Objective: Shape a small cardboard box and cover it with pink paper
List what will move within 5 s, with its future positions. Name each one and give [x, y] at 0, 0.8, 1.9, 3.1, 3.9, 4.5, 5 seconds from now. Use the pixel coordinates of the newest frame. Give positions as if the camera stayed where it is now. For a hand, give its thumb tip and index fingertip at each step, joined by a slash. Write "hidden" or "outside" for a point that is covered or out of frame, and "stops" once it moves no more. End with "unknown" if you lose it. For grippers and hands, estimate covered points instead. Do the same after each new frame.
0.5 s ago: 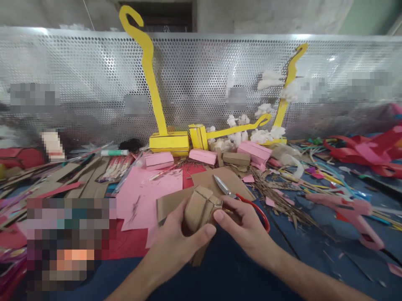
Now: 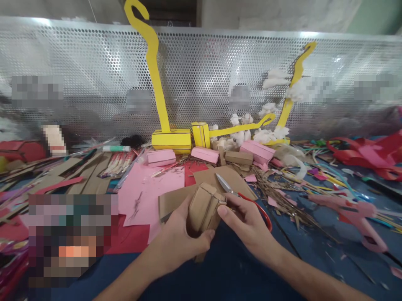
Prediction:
left hand: [213, 230]/[208, 193] [207, 251]/[198, 187] [214, 229]/[203, 187] [209, 214]/[203, 190] [202, 205]/[204, 188] [217, 229]/[208, 193] [206, 210]/[206, 189]
right hand: [217, 206]/[217, 214] [219, 201]/[211, 207] [217, 204]/[207, 203] [213, 208]/[214, 211] [214, 205]/[207, 196] [214, 207]/[209, 199] [211, 219]/[209, 195]

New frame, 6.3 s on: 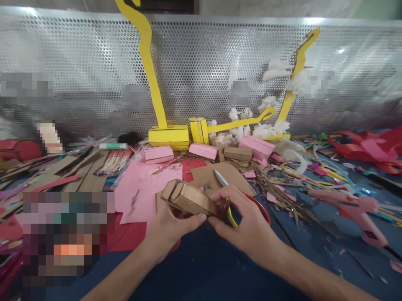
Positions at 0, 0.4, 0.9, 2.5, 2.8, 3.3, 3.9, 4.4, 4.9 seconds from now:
small brown cardboard box: [190, 201] [190, 202] [194, 202] [202, 209] [202, 209] [204, 213] [204, 215] [204, 221] [201, 219]
right hand: [213, 218]/[214, 207] [216, 217]/[215, 207] [209, 221]/[210, 192] [212, 216]/[210, 191] [218, 200]/[213, 187] [223, 190]/[215, 188] [220, 196]/[212, 189] [211, 215]/[209, 193] [217, 199]/[211, 190]

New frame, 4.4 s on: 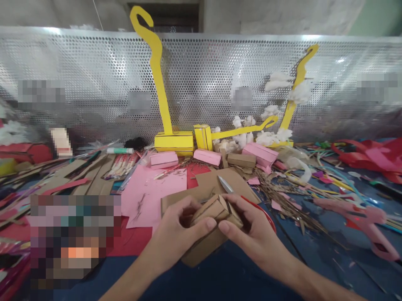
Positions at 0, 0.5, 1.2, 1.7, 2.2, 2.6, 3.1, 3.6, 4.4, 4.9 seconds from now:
small brown cardboard box: [210, 227] [208, 224] [211, 223] [210, 224] [213, 224] [214, 227] [214, 223] [212, 209] [213, 211] [212, 213]
left hand: [213, 219]/[206, 216] [206, 222]/[214, 198] [211, 215]/[214, 208] [211, 236]/[216, 206] [213, 230]/[217, 207] [210, 243]/[220, 205] [210, 249]/[217, 206] [206, 210]/[209, 195] [202, 212]/[205, 203] [205, 219]/[209, 207]
right hand: [218, 221]/[215, 199] [223, 205]/[217, 196] [224, 204]/[219, 193] [224, 205]/[219, 194] [223, 206]/[220, 194] [226, 203]/[220, 194] [231, 195]/[222, 190] [236, 195]/[229, 183] [226, 215]/[223, 200] [223, 220]/[217, 207]

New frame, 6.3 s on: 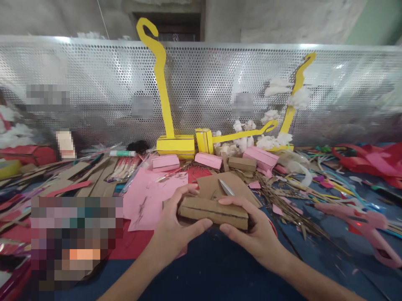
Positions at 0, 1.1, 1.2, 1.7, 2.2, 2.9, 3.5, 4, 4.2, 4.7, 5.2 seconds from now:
small brown cardboard box: [214, 213] [211, 211] [213, 213] [212, 214] [212, 217] [213, 221] [210, 210] [212, 213] [213, 214] [195, 203] [186, 205]
scissors with red and yellow handles: [231, 194] [231, 194] [231, 194] [231, 194] [231, 194] [231, 194] [231, 194] [231, 194] [231, 194] [240, 208] [245, 183]
left hand: [208, 219]/[197, 192] [213, 229]/[210, 194] [214, 229]/[211, 194] [215, 229]/[209, 194] [212, 224]/[207, 196] [210, 221]/[207, 195] [210, 231]/[198, 189] [214, 240]/[203, 194] [219, 244]/[209, 196] [210, 219]/[192, 187] [202, 209]/[189, 186]
right hand: [222, 226]/[220, 205] [221, 227]/[214, 199] [222, 230]/[212, 196] [218, 230]/[209, 199] [217, 229]/[207, 202] [216, 233]/[210, 201] [214, 240]/[212, 200] [209, 244]/[210, 202] [207, 245]/[207, 203] [246, 218]/[241, 208] [244, 195]/[251, 183]

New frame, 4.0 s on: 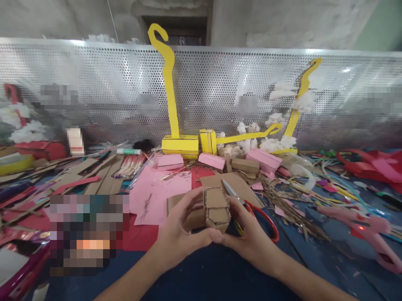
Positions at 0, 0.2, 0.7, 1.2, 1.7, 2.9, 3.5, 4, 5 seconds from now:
small brown cardboard box: [217, 210] [217, 211] [200, 200] [191, 202] [195, 202] [193, 214] [192, 200] [193, 203] [193, 197]
scissors with red and yellow handles: [245, 206] [245, 206] [242, 207] [248, 183] [237, 208] [243, 198] [240, 203] [242, 201] [244, 194]
left hand: [218, 234]/[208, 191] [223, 238]/[213, 194] [214, 215]/[197, 185] [206, 205]/[194, 183] [207, 213]/[200, 187] [208, 207]/[200, 186] [204, 205]/[197, 182] [205, 202]/[195, 182] [186, 182]/[188, 179]
right hand: [213, 238]/[214, 199] [211, 240]/[212, 200] [248, 217]/[244, 207] [247, 194]/[254, 183] [234, 225]/[238, 199] [239, 206]/[252, 203] [237, 209]/[244, 202] [243, 204]/[255, 205] [237, 204]/[244, 193]

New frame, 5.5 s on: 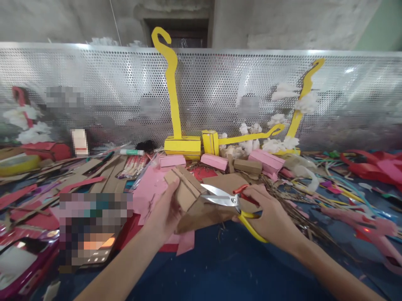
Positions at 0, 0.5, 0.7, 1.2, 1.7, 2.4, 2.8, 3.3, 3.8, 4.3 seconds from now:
small brown cardboard box: [187, 190] [188, 197] [188, 199] [188, 199] [188, 198] [190, 199] [190, 201] [189, 203] [184, 203] [189, 193]
scissors with red and yellow handles: [237, 202] [235, 208] [235, 210] [236, 208] [239, 204] [236, 212] [236, 211] [233, 213] [232, 219] [240, 203]
left hand: [181, 180]/[185, 180] [185, 185]/[195, 186] [185, 184]/[194, 185] [185, 185]/[193, 185] [184, 183]/[191, 183] [190, 184]/[192, 184] [190, 184]/[194, 186] [189, 185]/[195, 187] [186, 185]/[192, 185] [186, 185]/[192, 183]
right hand: [236, 212]/[239, 198] [236, 214]/[238, 197] [238, 215]/[244, 211] [239, 214]/[252, 217] [239, 211]/[243, 201] [238, 217]/[245, 215] [237, 216]/[250, 217] [235, 217]/[246, 218] [237, 215]/[244, 221] [237, 214]/[242, 205]

